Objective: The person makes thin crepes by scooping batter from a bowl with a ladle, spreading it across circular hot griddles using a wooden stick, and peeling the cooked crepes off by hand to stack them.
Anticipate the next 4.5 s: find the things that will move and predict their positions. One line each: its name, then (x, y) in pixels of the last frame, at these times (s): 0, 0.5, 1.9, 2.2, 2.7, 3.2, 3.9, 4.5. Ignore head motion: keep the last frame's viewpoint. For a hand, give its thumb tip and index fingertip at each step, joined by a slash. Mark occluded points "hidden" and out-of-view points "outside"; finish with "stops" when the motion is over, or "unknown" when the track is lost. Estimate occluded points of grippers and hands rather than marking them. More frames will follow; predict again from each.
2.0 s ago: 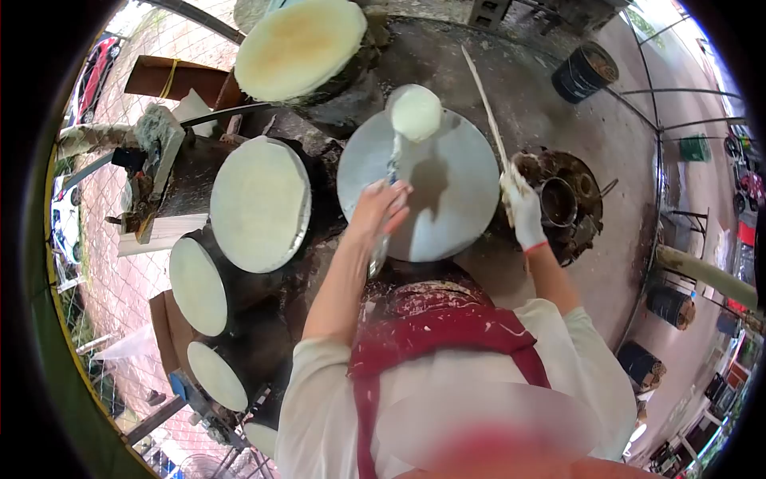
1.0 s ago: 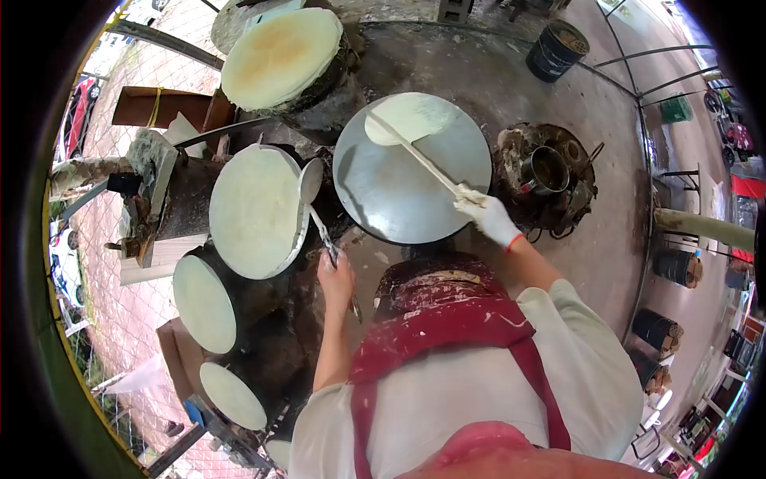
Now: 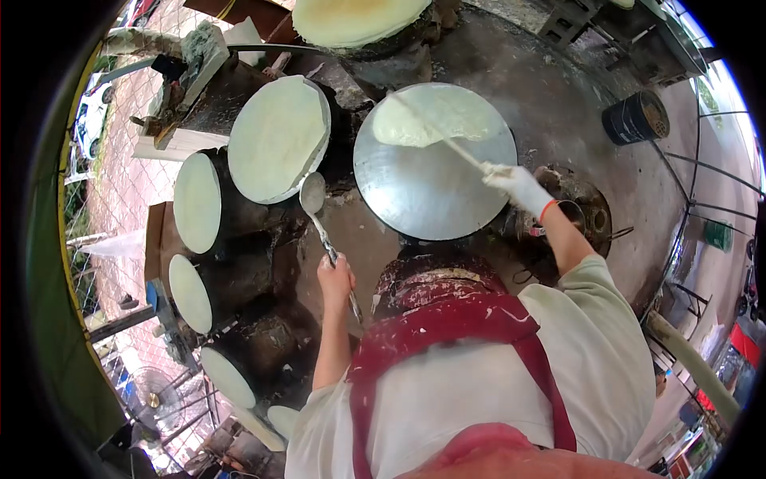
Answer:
metal ladle: (321, 230) (324, 208) (273, 285) (283, 293) (329, 295) (342, 298) (361, 282) (404, 175)
wooden spreading stick: (455, 146) (433, 171) (430, 230) (422, 227) (480, 216) (502, 176) (498, 216) (481, 211)
left hand: (341, 253)/(342, 261) (343, 232)/(342, 238) (292, 310)/(293, 314) (303, 314)/(304, 320) (352, 319)/(354, 323) (365, 321)/(366, 327) (381, 311)/(382, 317) (416, 192)/(415, 199)
right hand: (491, 181)/(487, 177) (486, 194)/(480, 189) (423, 244)/(425, 252) (428, 256)/(442, 257) (496, 248)/(502, 252) (521, 206)/(529, 193) (505, 255)/(501, 246) (500, 249)/(501, 236)

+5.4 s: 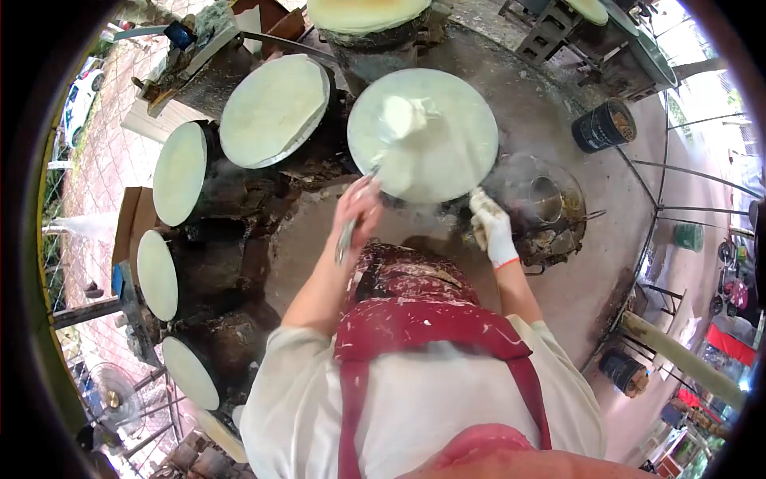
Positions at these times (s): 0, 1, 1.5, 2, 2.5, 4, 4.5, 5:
metal ladle: (381, 163) (167, 286) (161, 259) (166, 212) (172, 233) (353, 412) (348, 423) outside
wooden spreading stick: (461, 168) (263, 165) (215, 32) outside outside (311, 376) (342, 388) (264, 353)
large thin cooked crepe: (273, 110) (263, 115) (236, 64) outside (370, 6) hidden hidden (298, 38)
left hand: (361, 178)/(370, 180) (172, 302)/(173, 297) (165, 276)/(164, 267) (165, 237)/(169, 225) (174, 257)/(174, 250) (355, 412)/(363, 407) (355, 423)/(351, 420) outside/(311, 478)
right hand: (475, 200)/(471, 199) (280, 137)/(263, 140) (219, 41)/(216, 35) outside (413, 4)/outside (313, 360)/(303, 353) (343, 364)/(342, 360) (288, 335)/(276, 322)

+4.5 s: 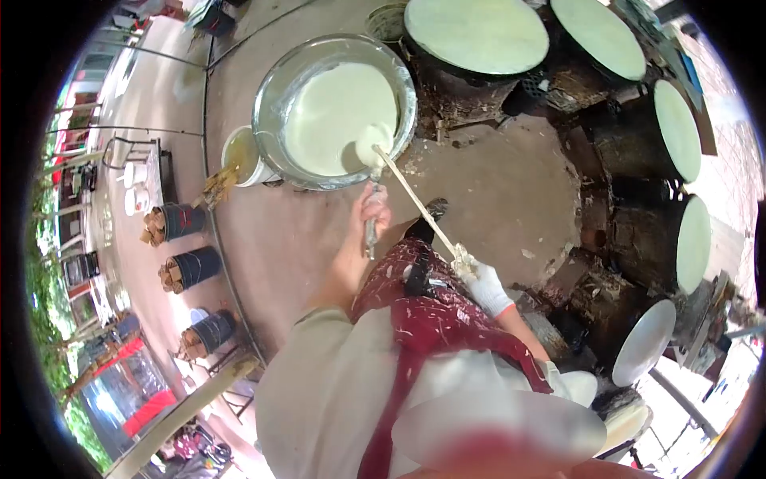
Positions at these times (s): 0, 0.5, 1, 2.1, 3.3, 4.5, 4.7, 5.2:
metal ladle: (376, 176) (321, 58) (596, 177) (648, 392) (692, 323) (682, 315) (673, 317) (658, 329)
wooden spreading stick: (427, 216) (554, 188) (608, 298) (602, 407) (617, 403) (628, 400) (633, 383) (628, 388)
left hand: (368, 185)/(377, 188) (319, 55)/(337, 68) (583, 167)/(578, 190) (641, 390)/(644, 385) (685, 325)/(681, 322) (674, 319)/(672, 317) (667, 317)/(668, 310) (655, 324)/(658, 316)
right hand: (460, 272)/(461, 261) (543, 256)/(559, 245) (565, 332)/(573, 329) (592, 398)/(589, 400) (607, 408)/(606, 403) (619, 411)/(619, 404) (609, 412)/(611, 405) (606, 415)/(606, 406)

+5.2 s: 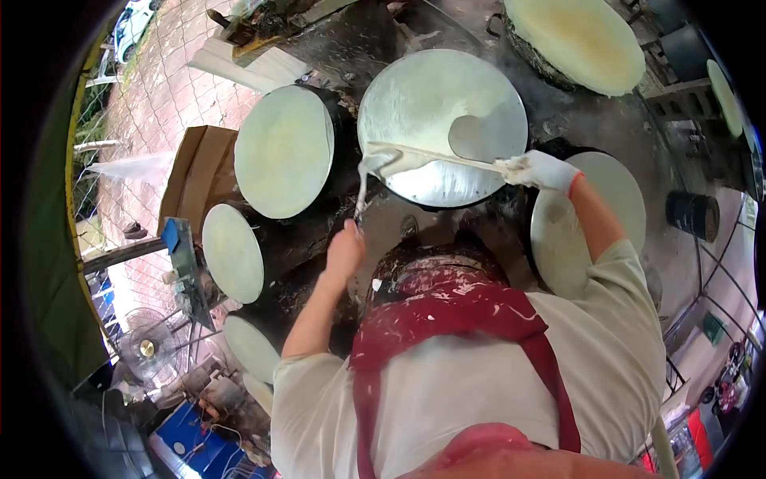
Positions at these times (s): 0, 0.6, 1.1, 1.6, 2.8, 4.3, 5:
metal ladle: (361, 198) (279, 216) (292, 247) (325, 264) (402, 176) (324, 237) (235, 374)
wooden spreading stick: (455, 160) (384, 171) (449, 197) (500, 177) (526, 176) (476, 185) (277, 318)
left hand: (361, 230)/(352, 230) (293, 247)/(294, 252) (309, 271)/(310, 276) (346, 287)/(350, 292) (412, 196)/(411, 204) (323, 255)/(335, 260) (244, 381)/(248, 380)
right hand: (510, 180)/(502, 171) (385, 204)/(397, 206) (452, 224)/(465, 229) (510, 200)/(519, 205) (523, 207)/(519, 200) (490, 228)/(496, 214) (295, 322)/(290, 307)

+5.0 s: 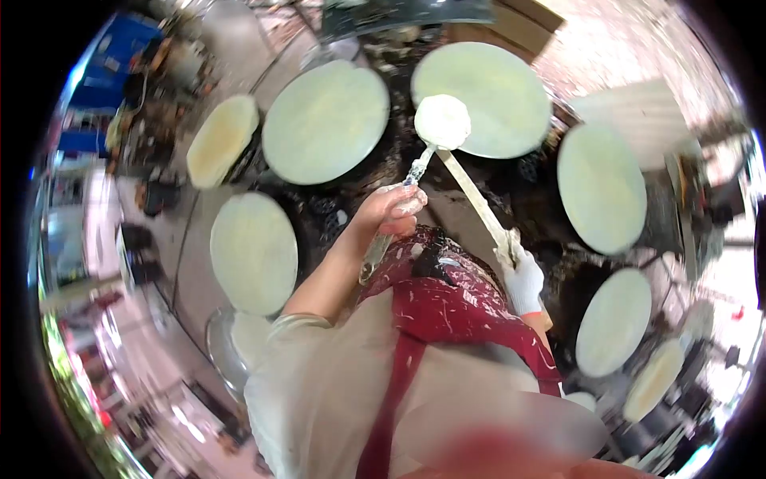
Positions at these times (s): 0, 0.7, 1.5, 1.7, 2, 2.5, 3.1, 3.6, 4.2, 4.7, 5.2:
metal ladle: (421, 164) (291, 341) (242, 398) (234, 396) (221, 385) (210, 336) (202, 290) (237, 248) (202, 331) (224, 364) (250, 358)
wooden spreading stick: (481, 210) (365, 203) (231, 226) (203, 243) (168, 227) (133, 173) (194, 188) (233, 196) (260, 246) (255, 239) (251, 257)
large thin cooked crepe: (254, 253) (254, 253) (259, 268) (247, 276) (216, 265) (186, 175) (219, 144) (231, 147) stops
left hand: (411, 187)/(421, 201) (302, 358)/(310, 351) (253, 413)/(256, 406) (244, 409)/(248, 402) (231, 399)/(235, 392) (220, 350)/(221, 342) (211, 303)/(217, 295) (249, 252)/(252, 254) (221, 335)/(224, 335) (240, 363)/(243, 361) (265, 361)/(270, 364)
right hand: (501, 255)/(513, 241) (404, 209)/(398, 191) (252, 231)/(249, 209) (230, 245)/(231, 238) (175, 238)/(179, 231) (133, 174)/(130, 170) (204, 173)/(202, 170) (260, 199)/(263, 182) (285, 256)/(290, 244) (277, 243)/(279, 239) (272, 249)/(272, 246)

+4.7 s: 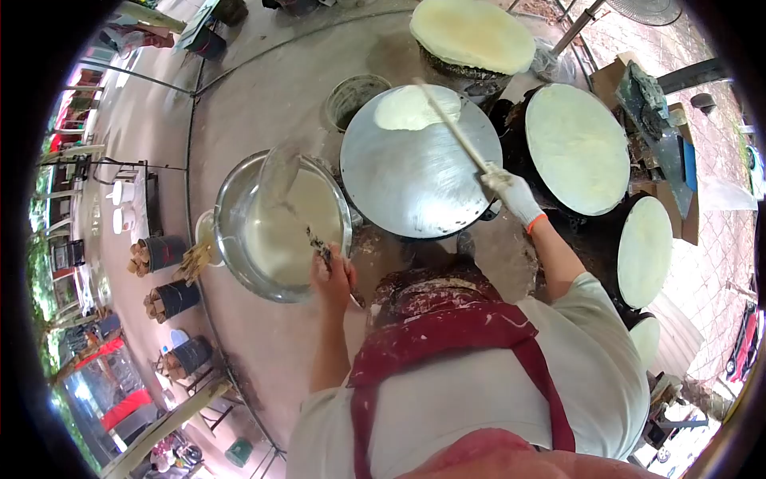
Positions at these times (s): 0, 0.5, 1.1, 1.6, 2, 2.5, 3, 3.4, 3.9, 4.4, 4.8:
metal ladle: (304, 228) (334, 244) (336, 267) (354, 204) (406, 259) (304, 293) (328, 318) (366, 310) (378, 296) (379, 302) (401, 290)
wooden spreading stick: (464, 146) (435, 151) (453, 137) (428, 141) (489, 202) (403, 231) (453, 208) (489, 199) (481, 152) (473, 150) (515, 165)
left hand: (335, 248)/(340, 249) (355, 265)/(358, 274) (359, 286)/(364, 295) (361, 238)/(354, 237) (413, 297)/(405, 302) (327, 313)/(330, 317) (350, 330)/(352, 336) (389, 324)/(394, 327) (404, 312)/(407, 316) (404, 317)/(407, 322) (425, 308)/(430, 313)
right hand: (488, 178)/(484, 173) (474, 174)/(466, 168) (482, 137)/(470, 133) (481, 145)/(468, 137) (522, 217)/(512, 207) (403, 251)/(414, 250) (473, 239)/(484, 243) (511, 218)/(516, 219) (510, 173)/(514, 154) (504, 179)/(499, 161) (529, 195)/(523, 195)

